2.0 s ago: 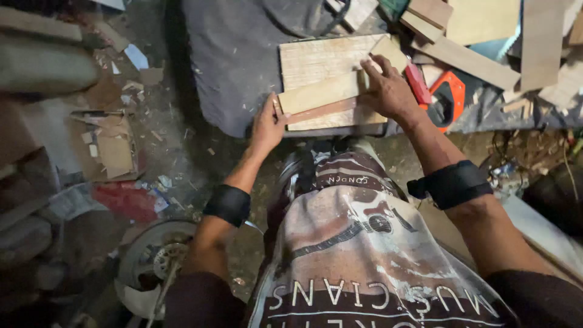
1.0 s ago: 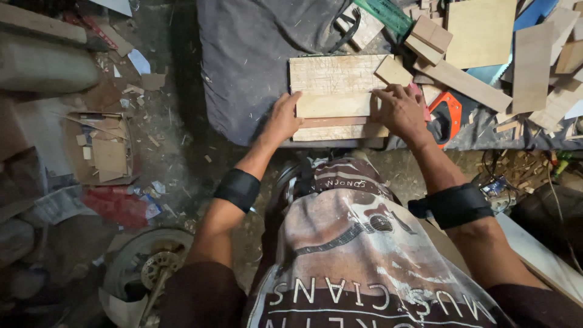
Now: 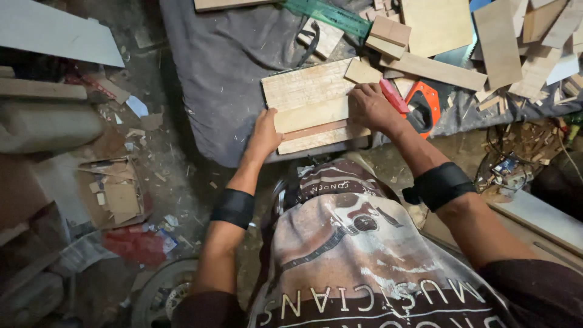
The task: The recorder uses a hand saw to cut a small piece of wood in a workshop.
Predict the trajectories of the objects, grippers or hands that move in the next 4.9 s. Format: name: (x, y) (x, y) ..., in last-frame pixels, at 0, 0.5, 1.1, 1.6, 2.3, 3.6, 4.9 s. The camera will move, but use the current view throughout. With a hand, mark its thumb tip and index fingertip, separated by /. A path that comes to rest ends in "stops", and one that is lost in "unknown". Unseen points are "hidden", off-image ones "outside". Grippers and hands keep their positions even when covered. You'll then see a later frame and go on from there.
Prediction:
pale wooden strip: (312, 115) (310, 112) (307, 115) (304, 114) (294, 105) (278, 62) (285, 84)
left hand: (283, 135)/(275, 111) (278, 118)/(274, 108) (274, 119)/(269, 108) (271, 118)/(266, 107) (261, 110)/(254, 100) (253, 84)/(254, 77) (277, 92)/(264, 93)
right hand: (351, 122)/(348, 93) (352, 120)/(349, 93) (350, 123)/(346, 97) (348, 121)/(343, 98) (339, 109)/(329, 96) (316, 59)/(307, 34) (386, 52)/(393, 27)

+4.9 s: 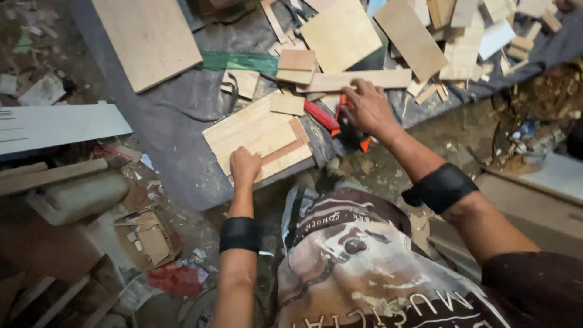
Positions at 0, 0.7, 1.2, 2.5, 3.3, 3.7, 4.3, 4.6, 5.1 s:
pale wooden strip: (266, 146) (260, 148) (266, 146) (267, 146) (279, 149) stops
stack of small brown plywood pieces: (296, 66) (309, 27) (236, 98) (224, 93) stops
dark pencil: hidden hidden (287, 113) (243, 115) (326, 136) (325, 139) (328, 153) (323, 148) (322, 138)
left hand: (260, 154)/(249, 156) (259, 154)/(248, 154) (264, 151)/(254, 153) (267, 149)/(256, 149) (276, 155)/(263, 154) stops
right hand: (344, 110)/(345, 90) (329, 31)/(327, 33) (255, 97)/(252, 91) (258, 104)/(252, 99) (320, 138)/(318, 131) (316, 139)/(314, 134) (320, 154)/(318, 151) (320, 152)/(317, 147) (314, 139)/(311, 133)

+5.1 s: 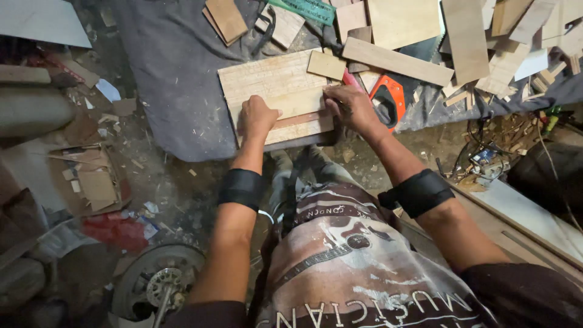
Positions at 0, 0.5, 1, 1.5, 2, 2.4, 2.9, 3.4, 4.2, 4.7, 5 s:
pale wooden strip: (286, 106) (284, 104) (288, 105) (286, 102) (289, 102) (284, 100) (286, 103) (285, 105) (313, 106) (295, 111) (294, 108)
dark pencil: (337, 101) (336, 113) (342, 102) (331, 121) (308, 120) (333, 113) (288, 126) (341, 118) hidden hidden hidden
left hand: (281, 113)/(264, 108) (280, 112)/(263, 108) (283, 114)/(267, 108) (283, 108)/(265, 99) (287, 107)/(271, 99) (280, 106)/(265, 100) (283, 109)/(265, 101) (280, 111)/(267, 104) (298, 103)/(299, 106) (277, 104)/(278, 102) (276, 104)/(277, 105)
right hand: (328, 101)/(326, 92) (332, 115)/(330, 108) (337, 105)/(333, 94) (330, 125)/(325, 116) (314, 132)/(306, 120) (333, 120)/(330, 112) (294, 135)/(282, 123) (341, 123)/(336, 115) (274, 148)/(264, 130) (292, 155)/(283, 142) (266, 153)/(258, 141)

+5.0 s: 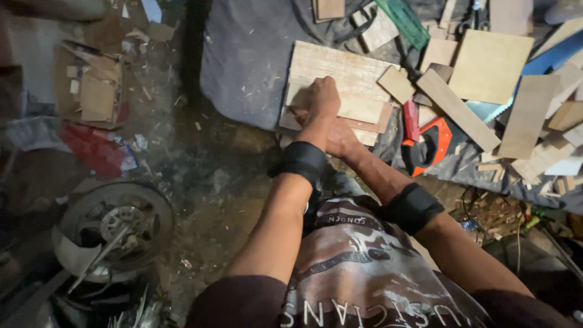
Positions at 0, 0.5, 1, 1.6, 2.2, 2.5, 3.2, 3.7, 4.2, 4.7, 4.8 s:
pale wooden strip: (343, 104) (335, 106) (334, 104) (350, 107) (336, 102) (332, 99) (311, 79) (326, 143) (438, 167) (451, 148) (449, 146)
reddish-brown plywood piece: (353, 123) (353, 123) (353, 123) (353, 123) (353, 123) (353, 123) (353, 123) (353, 123) (378, 169) (365, 153) (353, 153)
dark pencil: hidden (368, 136) (405, 143) (404, 144) (402, 144) (457, 161) (526, 143) outside stops
left hand: (329, 93)/(328, 95) (324, 96)/(324, 95) (323, 92)/(325, 90) (339, 91)/(340, 89) (328, 92)/(330, 89) (325, 96)/(326, 92) (315, 101)/(318, 71) (328, 160)/(340, 144) (326, 159)/(332, 144) (317, 163)/(332, 134) (306, 156)/(321, 129)
right hand: (306, 137)/(301, 122) (376, 154)/(359, 130) (398, 157)/(386, 140) (318, 137)/(316, 126) (384, 153)/(374, 134) (404, 158)/(398, 142) (496, 132)/(494, 132) (360, 183)/(366, 146) (428, 203)/(452, 191) (441, 176)/(451, 166) (436, 175)/(449, 165)

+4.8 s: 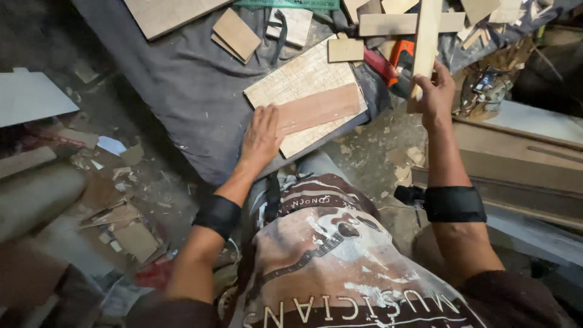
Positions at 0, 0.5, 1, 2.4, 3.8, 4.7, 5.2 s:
pale wooden strip: (426, 41) (398, 36) (387, 14) outside stops
reddish-brown plywood piece: (314, 110) (304, 124) (304, 124) (284, 117) (314, 92) (327, 59) (360, 44)
hand saw with orange handle: (402, 59) (402, 59) (402, 59) (414, 60) (450, 140) (370, 153) (379, 176)
left hand: (282, 139)/(274, 109) (246, 156)/(234, 139) (241, 201)/(232, 194) (265, 144)/(263, 119) (275, 128)/(280, 99) (354, 138)/(341, 141) (356, 93)/(357, 67)
right hand: (418, 77)/(426, 59) (402, 60)/(410, 30) (334, 20)/outside (411, 76)/(426, 65) (460, 146)/(483, 133) (318, 195)/(350, 173) (354, 195)/(373, 194)

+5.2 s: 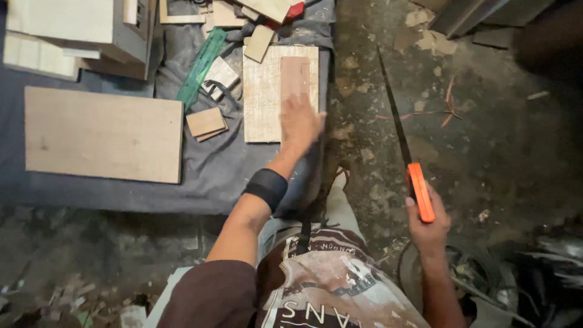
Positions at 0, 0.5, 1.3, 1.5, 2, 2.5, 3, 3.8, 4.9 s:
reddish-brown plywood piece: (294, 96) (324, 100) (318, 89) (315, 92) (326, 87) (326, 87) (326, 87) (324, 97) (330, 89)
hand saw with orange handle: (414, 175) (413, 186) (401, 154) (398, 156) (406, 163) (404, 153) (404, 153) (389, 155) (392, 153)
small pale wood rectangle: (259, 43) (259, 43) (259, 43) (259, 43) (282, 9) (281, 15) stops
left hand: (329, 115)/(310, 97) (316, 122)/(327, 101) (291, 81)/(273, 55) (294, 76)/(278, 54) (309, 56)/(289, 25) (311, 66)/(292, 36) (325, 81)/(316, 53) (295, 78)/(280, 57) (330, 119)/(337, 90)
right hand: (410, 200)/(426, 184) (408, 212)/(416, 202) (402, 173)/(402, 166) (399, 173)/(397, 168) (407, 180)/(406, 173) (406, 170)/(407, 162) (404, 170)/(405, 163) (385, 169)/(390, 160) (386, 173)/(398, 160)

